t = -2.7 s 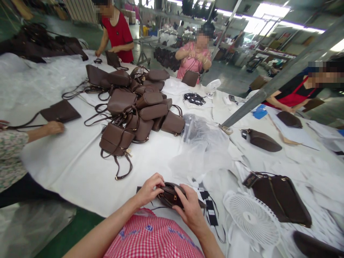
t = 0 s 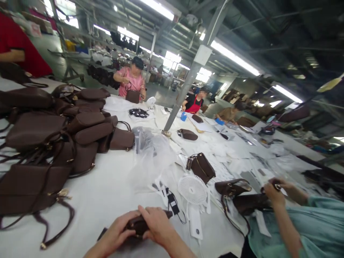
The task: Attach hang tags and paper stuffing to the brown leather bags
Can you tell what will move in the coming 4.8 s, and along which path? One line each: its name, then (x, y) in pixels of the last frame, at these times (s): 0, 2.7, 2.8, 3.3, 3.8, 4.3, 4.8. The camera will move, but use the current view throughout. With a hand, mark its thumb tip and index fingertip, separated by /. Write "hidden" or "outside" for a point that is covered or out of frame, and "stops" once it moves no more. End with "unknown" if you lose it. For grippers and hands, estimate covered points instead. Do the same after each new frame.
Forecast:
brown leather bag: (141, 224) (183, 160) stops
brown leather bag: (33, 188) (66, 230) (73, 227) (123, 215) (150, 204) (128, 206) (130, 204)
left hand: (134, 230)/(141, 214) (34, 257)/(72, 214) outside/(78, 219) outside/(35, 255) (134, 228)/(142, 191) (106, 220)/(104, 207) (93, 240)/(93, 229)
right hand: (141, 238)/(138, 205) (111, 202)/(111, 197) (101, 196)/(100, 194) (127, 205)/(125, 193) (165, 205)/(163, 195) (164, 210)/(160, 203) (180, 211)/(177, 202)

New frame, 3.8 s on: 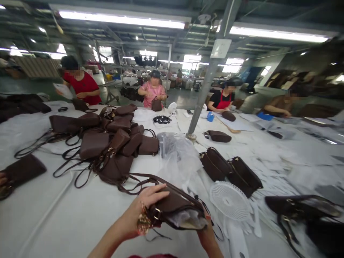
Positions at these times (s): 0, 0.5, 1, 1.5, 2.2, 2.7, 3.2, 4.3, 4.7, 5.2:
brown leather bag: (175, 206) (156, 206) (158, 205) (158, 205) (158, 205) (153, 212) (158, 212) (151, 214) (142, 213) (140, 212)
black hang tag: hidden (206, 212) (210, 219) (198, 198) hidden hidden (147, 210) (144, 212) hidden hidden
left hand: (159, 224)/(165, 191) (139, 216)/(137, 204) (130, 231)/(130, 221) (188, 242)/(190, 205) (148, 229)/(153, 237) (138, 208)/(142, 198) (144, 193)/(142, 197) (139, 200)/(139, 200) (130, 200)/(132, 199) (134, 196)/(134, 197)
right hand: (192, 210)/(189, 200) (194, 219)/(189, 210) (214, 224)/(209, 212) (196, 203)/(195, 196) (148, 231)/(148, 220) (136, 197)/(138, 201) (142, 192)/(145, 195) (145, 193)/(142, 194) (133, 198)/(133, 203) (135, 197)/(136, 202)

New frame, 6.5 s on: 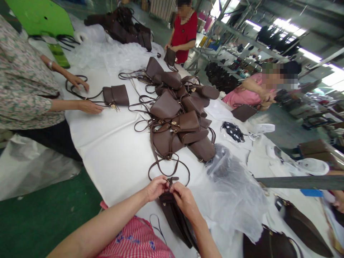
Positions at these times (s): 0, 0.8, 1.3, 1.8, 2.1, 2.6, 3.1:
brown leather bag: (176, 220) (175, 216) (175, 216) (175, 216) (175, 216) (182, 222) (197, 229)
black hang tag: hidden (177, 179) (172, 179) (164, 180) (164, 179) (169, 186) (155, 205)
left hand: (167, 184)/(166, 182) (165, 181)/(166, 184) (163, 184)/(164, 181) (162, 176)/(161, 177) (164, 176)/(163, 177) (163, 186)/(164, 186) (163, 188)/(159, 192)
right hand: (174, 192)/(170, 195) (178, 186)/(179, 190) (173, 178)/(170, 179) (172, 181)/(168, 182) (169, 181)/(166, 182) (173, 189)/(172, 180) (176, 203)/(177, 197)

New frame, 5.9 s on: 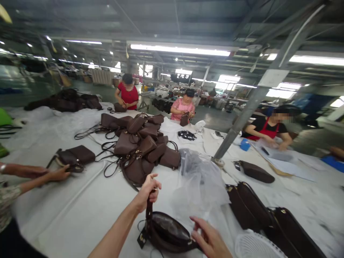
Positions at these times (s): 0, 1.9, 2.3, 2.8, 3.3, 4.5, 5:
brown leather bag: (168, 233) (164, 226) (167, 225) (170, 227) (175, 225) (181, 223) (179, 224)
white paper strip: hidden hidden hidden hidden hidden (209, 240) (211, 254)
left hand: (156, 179)/(157, 176) (155, 184)/(152, 193) (168, 192)/(166, 194) (174, 220)/(178, 215) (177, 216)/(179, 213) (173, 205)/(168, 206) (173, 205)/(169, 206)

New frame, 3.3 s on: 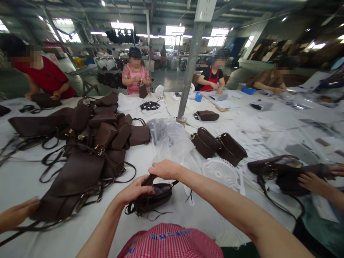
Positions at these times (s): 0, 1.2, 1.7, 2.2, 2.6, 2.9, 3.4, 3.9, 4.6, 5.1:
brown leather bag: (153, 199) (158, 192) (157, 195) (157, 201) (154, 207) (156, 203) (150, 212) (149, 207) (153, 204) (154, 202)
white paper strip: hidden (187, 183) (189, 191) (163, 189) (156, 197) (154, 208) (154, 197) (155, 188) (155, 198) (156, 207)
left hand: (152, 191)/(153, 187) (148, 182)/(145, 184) (147, 183)/(146, 184) (150, 186)/(151, 187) (152, 193)/(150, 186) (149, 190)/(147, 186) (148, 192)/(148, 187) (146, 188)/(147, 184) (153, 194)/(154, 182) (156, 198)/(150, 175)
right hand: (154, 175)/(153, 174) (190, 181)/(189, 181) (191, 195)/(192, 197) (170, 197)/(174, 204) (165, 198)/(171, 204) (192, 182)/(196, 185) (153, 200)/(158, 203) (156, 190)/(160, 195) (153, 189)/(153, 190) (153, 182)/(154, 183)

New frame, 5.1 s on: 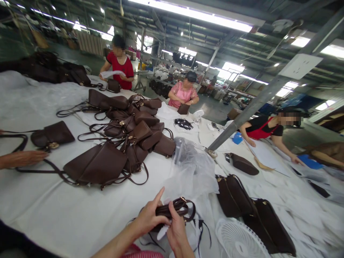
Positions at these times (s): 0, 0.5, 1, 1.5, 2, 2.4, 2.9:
brown leather bag: (163, 224) (159, 222) (166, 221) (168, 220) (169, 219) (175, 222) (161, 220)
white paper strip: (163, 231) (169, 215) (168, 206) (171, 215) (172, 215) (176, 206) (174, 197)
left hand: (166, 220)/(168, 192) (165, 197)/(161, 209) (166, 203)/(171, 205) (167, 211)/(174, 205) (167, 217)/(174, 215) (169, 219)/(169, 216) (167, 214)/(167, 216)
right hand: (171, 201)/(168, 202) (164, 213)/(166, 210) (172, 208)/(170, 212) (171, 206)/(172, 218) (173, 204)/(168, 208) (182, 193)/(181, 197) (169, 204)/(174, 183)

